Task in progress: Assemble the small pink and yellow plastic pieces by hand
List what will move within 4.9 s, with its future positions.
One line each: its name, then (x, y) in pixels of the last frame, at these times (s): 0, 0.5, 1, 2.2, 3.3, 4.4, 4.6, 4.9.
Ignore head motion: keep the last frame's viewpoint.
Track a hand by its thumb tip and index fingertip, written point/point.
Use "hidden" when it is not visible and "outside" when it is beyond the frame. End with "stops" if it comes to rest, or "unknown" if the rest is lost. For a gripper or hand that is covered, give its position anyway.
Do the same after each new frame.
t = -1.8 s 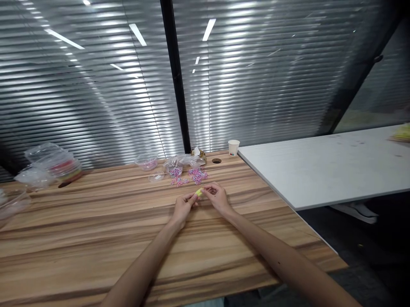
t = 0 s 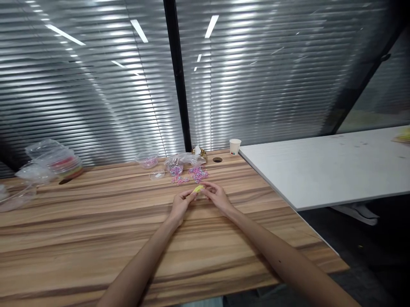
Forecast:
right hand: (202, 190)/(200, 184) (202, 190)/(201, 189) (201, 191)/(201, 190) stops

